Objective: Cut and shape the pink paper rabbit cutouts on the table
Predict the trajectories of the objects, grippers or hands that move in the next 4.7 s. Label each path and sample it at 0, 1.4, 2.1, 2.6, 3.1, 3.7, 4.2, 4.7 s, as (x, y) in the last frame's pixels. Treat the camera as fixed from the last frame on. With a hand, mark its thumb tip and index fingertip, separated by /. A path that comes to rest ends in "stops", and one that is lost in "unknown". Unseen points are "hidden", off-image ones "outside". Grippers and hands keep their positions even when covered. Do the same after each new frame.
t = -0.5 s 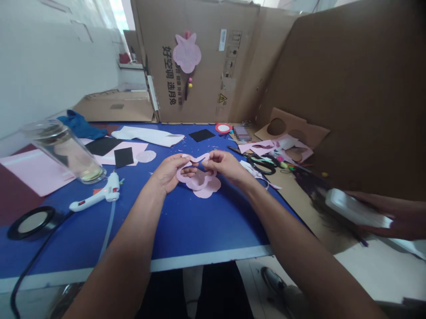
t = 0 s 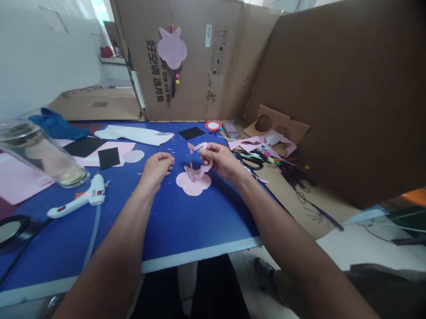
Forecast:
pink rabbit outline cutout: (198, 159) (209, 154) (207, 155) (204, 157) (200, 158) (201, 159) (200, 160) (202, 157)
left hand: (175, 160)/(173, 158) (180, 168)/(186, 168) (181, 168)/(184, 168) (185, 171)/(186, 159) (182, 171)/(192, 163) (188, 177)/(196, 171) stops
right hand: (199, 152)/(204, 154) (210, 144)/(216, 146) (208, 146)/(213, 147) (206, 149)/(210, 149) (202, 150)/(207, 151) (202, 152)/(205, 153) (201, 155)/(205, 155) (203, 148)/(205, 149)

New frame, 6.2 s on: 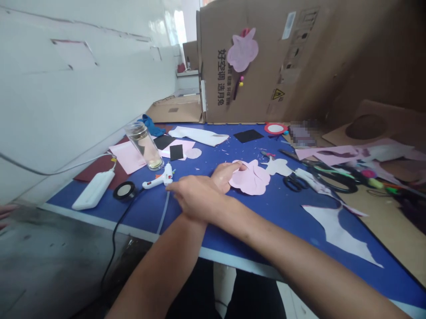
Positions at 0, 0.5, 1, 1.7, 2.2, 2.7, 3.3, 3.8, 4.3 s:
pink rabbit outline cutout: (252, 176) (251, 175) (251, 174) (251, 168) (252, 168) (255, 169) (252, 168) (247, 162) (247, 163)
solid pink rabbit cutout: (250, 179) (250, 178) (249, 177) (251, 171) (251, 170) (255, 173) (252, 171) (246, 165) (247, 165)
right hand: (175, 196)/(163, 196) (229, 175)/(218, 173) unknown

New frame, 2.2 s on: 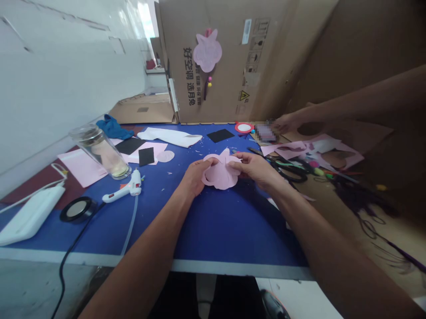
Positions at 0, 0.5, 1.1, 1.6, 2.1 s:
right hand: (227, 163)/(228, 160) (226, 166)/(226, 160) (228, 163)/(228, 159) (227, 167)/(235, 166) (228, 164)/(236, 166)

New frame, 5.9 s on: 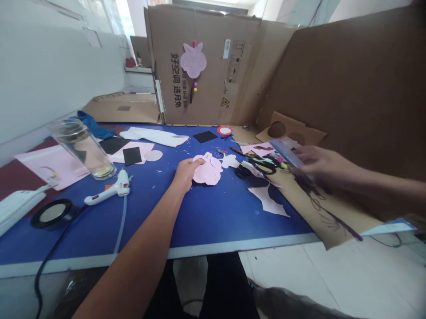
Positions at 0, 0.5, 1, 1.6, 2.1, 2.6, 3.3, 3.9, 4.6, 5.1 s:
pink rabbit outline cutout: (208, 168) (206, 167) (206, 161) (201, 155) (207, 156) (218, 150) (208, 166) (212, 165) stops
solid pink rabbit cutout: (207, 170) (205, 169) (206, 163) (200, 158) (206, 158) (201, 155) (207, 160) (212, 165) (210, 167) (211, 168)
left hand: (205, 161)/(204, 162) (204, 160)/(202, 161) (201, 154)/(200, 156) (195, 149)/(195, 152) (200, 151)/(199, 154) (196, 154)/(195, 153) (203, 156)/(198, 150) (205, 152)/(203, 154) (206, 156)/(203, 157) (207, 158)/(205, 157)

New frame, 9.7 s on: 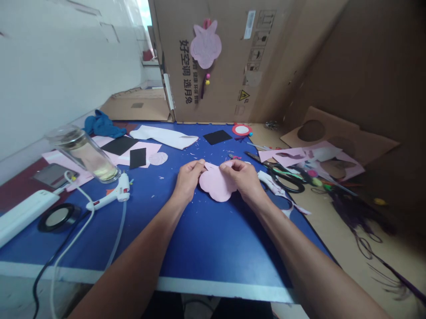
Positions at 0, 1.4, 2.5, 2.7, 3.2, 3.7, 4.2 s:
left hand: (207, 160)/(207, 168) (213, 166)/(212, 169) (211, 165)/(209, 168) stops

